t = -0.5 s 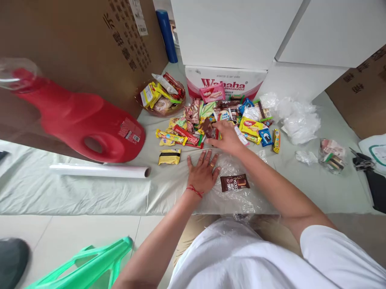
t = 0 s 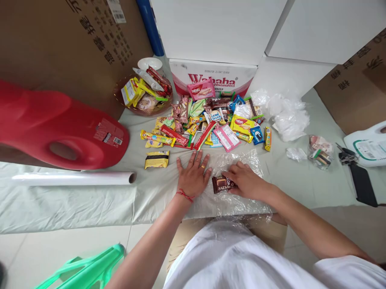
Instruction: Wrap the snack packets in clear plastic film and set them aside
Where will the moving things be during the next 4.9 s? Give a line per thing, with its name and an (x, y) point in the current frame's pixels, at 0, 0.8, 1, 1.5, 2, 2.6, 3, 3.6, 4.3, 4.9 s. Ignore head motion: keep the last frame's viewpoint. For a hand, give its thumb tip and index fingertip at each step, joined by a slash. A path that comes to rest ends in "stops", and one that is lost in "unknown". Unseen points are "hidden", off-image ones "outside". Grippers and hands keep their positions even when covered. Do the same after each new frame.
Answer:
brown cocoa snack packet: (219, 102) (219, 102) (220, 103) (226, 181) (227, 183) (227, 182) (227, 182) (227, 182) (227, 182) (220, 180)
clear plastic film sheet: (236, 185) (236, 185) (236, 185) (236, 185) (236, 185) (236, 185) (236, 185) (225, 176) stops
right hand: (229, 194)/(222, 178) (228, 103)/(226, 97) (225, 104)/(223, 101) (238, 184)/(230, 177) (231, 191)/(227, 181) (247, 202)/(242, 189) (260, 218)/(249, 218) (251, 174)/(250, 177) (215, 159)/(215, 155) (217, 179)/(213, 178)

